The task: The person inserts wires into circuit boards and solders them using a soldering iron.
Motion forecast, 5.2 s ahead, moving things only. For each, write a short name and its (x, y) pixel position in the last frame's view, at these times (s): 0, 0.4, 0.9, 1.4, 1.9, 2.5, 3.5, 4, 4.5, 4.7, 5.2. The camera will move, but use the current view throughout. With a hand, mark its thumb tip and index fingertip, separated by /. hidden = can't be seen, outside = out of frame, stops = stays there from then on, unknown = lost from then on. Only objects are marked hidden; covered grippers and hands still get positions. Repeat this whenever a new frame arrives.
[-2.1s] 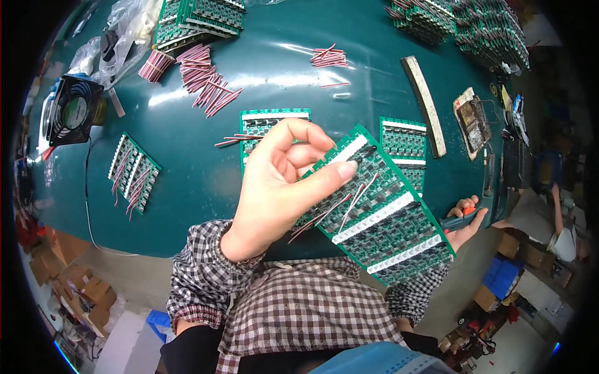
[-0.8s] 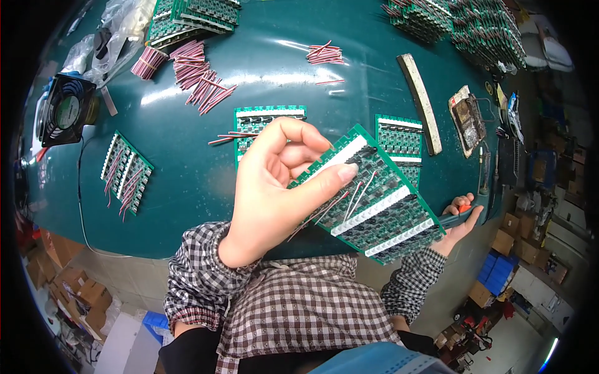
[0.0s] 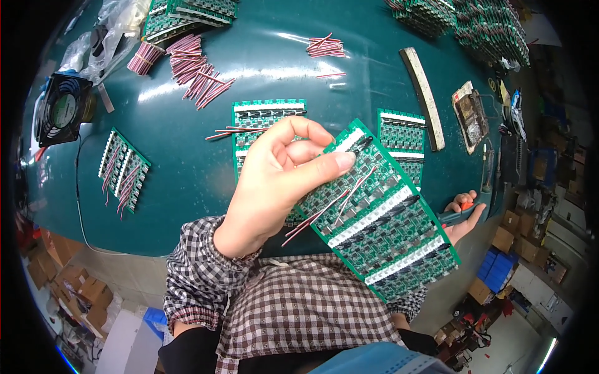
large green circuit board panel with three white strips: (376, 213) (360, 194) (348, 183) (327, 211) (306, 226) (306, 226) (306, 226) (306, 226) hidden hidden hidden
small green circuit board panel with red-white wires: (124, 170) (124, 170) (124, 170) (124, 170) (124, 170) (137, 162) (275, 159) (285, 167) (286, 163) (281, 165) (282, 168)
left hand: (342, 160)/(328, 139) (340, 134)/(328, 118) (352, 113)/(347, 99) (365, 219)/(384, 180) (364, 239)/(389, 210) (115, 164)/(106, 159) (216, 168)/(212, 153) (232, 175)/(224, 159) (227, 171)/(222, 156) (222, 169)/(219, 155) (217, 168)/(218, 156)
right hand: (483, 206)/(473, 196) (483, 209)/(474, 198) (478, 208)/(469, 197) (481, 196)/(472, 186) (482, 194)/(472, 184) (475, 185)/(463, 176) (486, 202)/(476, 191) (486, 207)/(477, 196) stops

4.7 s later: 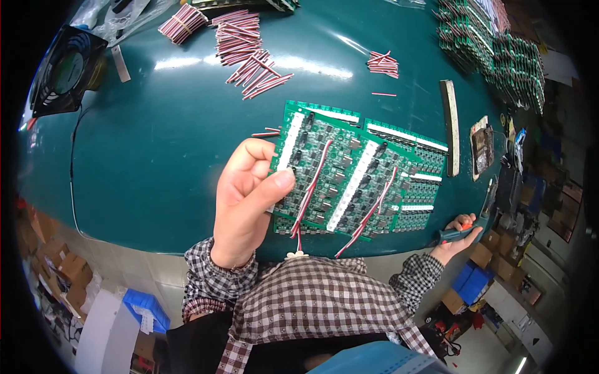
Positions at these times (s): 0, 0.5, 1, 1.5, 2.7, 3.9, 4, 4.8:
small green circuit board panel with red-white wires: (337, 175) (338, 178) (336, 181) hidden (332, 182) (340, 180) (340, 180) (344, 188)
left hand: (287, 174)/(281, 157) (281, 172)/(279, 157) (275, 167)/(278, 153) unknown

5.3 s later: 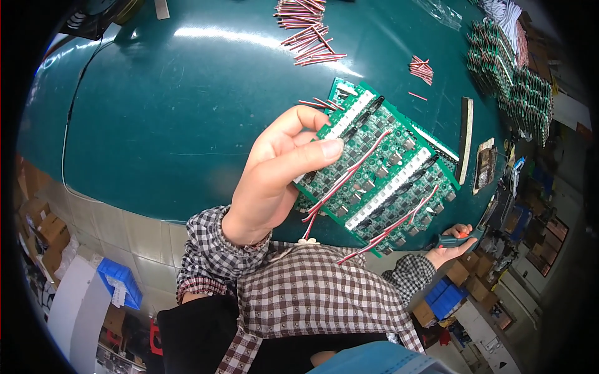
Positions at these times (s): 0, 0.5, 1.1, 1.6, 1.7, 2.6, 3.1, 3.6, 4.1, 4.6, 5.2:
large green circuit board panel with three white strips: hidden hidden (393, 172) (393, 172) (393, 172) (393, 172) (393, 172) (376, 171) (372, 176) (376, 174) (398, 173)
small green circuit board panel with red-white wires: (375, 171) (376, 171) (213, 131) (132, 109) (139, 102) stops
teal soldering gun with orange trigger: (474, 236) (475, 235) (472, 232) (468, 237) (469, 237) (448, 238) (464, 238) (466, 220) stops
left hand: (333, 143)/(332, 127) (334, 145)/(333, 129) (142, 108)/(156, 85) (103, 83)/(105, 71) (103, 78)/(100, 64) (439, 175)/(438, 174) (409, 201)/(422, 186) (363, 231)/(390, 199) (362, 232)/(384, 204) (366, 235)/(387, 204) (405, 137)/(419, 121)
right hand: (475, 240)/(470, 230) (475, 240)/(471, 228) (472, 237)/(467, 225) (468, 238)/(464, 226) (468, 238)/(464, 227) (442, 245)/(429, 226) (459, 241)/(451, 225) (465, 227)/(458, 206) (464, 234)/(457, 211) (463, 234)/(460, 209) (464, 231)/(453, 218)

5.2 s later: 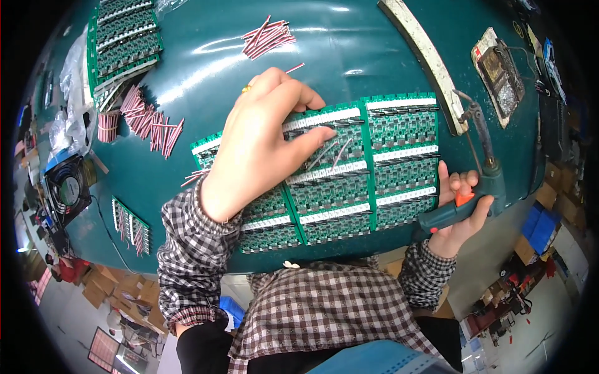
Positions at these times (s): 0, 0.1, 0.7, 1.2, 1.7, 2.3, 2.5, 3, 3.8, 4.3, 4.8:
large green circuit board panel with three white strips: (329, 178) (326, 178) (322, 171) (328, 177) (326, 190) stops
teal soldering gun with orange trigger: (491, 184) (491, 184) (492, 184) (492, 186) (487, 185) (498, 192) (497, 195) (505, 208) (504, 211) (493, 210) (477, 210)
short red-white wire: (293, 68) (293, 68) (293, 68) (293, 68) (293, 68) (293, 68) (293, 68) (323, 104) (371, 175) (385, 194) (398, 213)
left hand: (311, 131)/(311, 102) (317, 139)/(311, 110) (307, 135)/(292, 114) (323, 132)/(312, 110) (336, 186)/(337, 148) (213, 148)/(207, 134) (263, 91)/(256, 80) (303, 110)/(301, 104) (361, 180)/(359, 171) (384, 219)/(396, 214) (394, 224)/(400, 217)
right hand: (494, 198)/(473, 181) (493, 200)/(473, 183) (493, 198)/(473, 180) (493, 199)/(472, 180) (485, 196)/(468, 174) (493, 193)/(476, 177) (492, 200)/(477, 181) (499, 215)/(486, 191) (494, 226)/(480, 196) (472, 223)/(465, 186) (420, 214)/(441, 181)

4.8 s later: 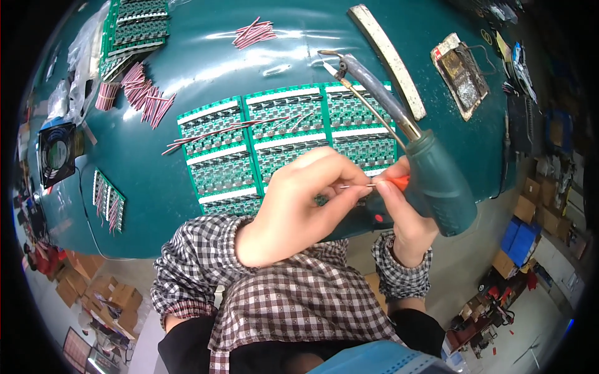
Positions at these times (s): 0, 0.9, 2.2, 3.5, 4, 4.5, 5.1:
teal soldering gun with orange trigger: (440, 180) (486, 176) (447, 194) (443, 190) (441, 190) (447, 190) (446, 193)
short red-white wire: (359, 185) (315, 118) stops
left hand: (356, 195)/(361, 185) (319, 119)/(314, 117) stops
right hand: (382, 187)/(400, 154) (478, 192)/(460, 159) (424, 207)/(420, 181) (417, 204)/(416, 180) (417, 203)/(415, 179) (424, 203)/(422, 179) (420, 209)/(420, 182)

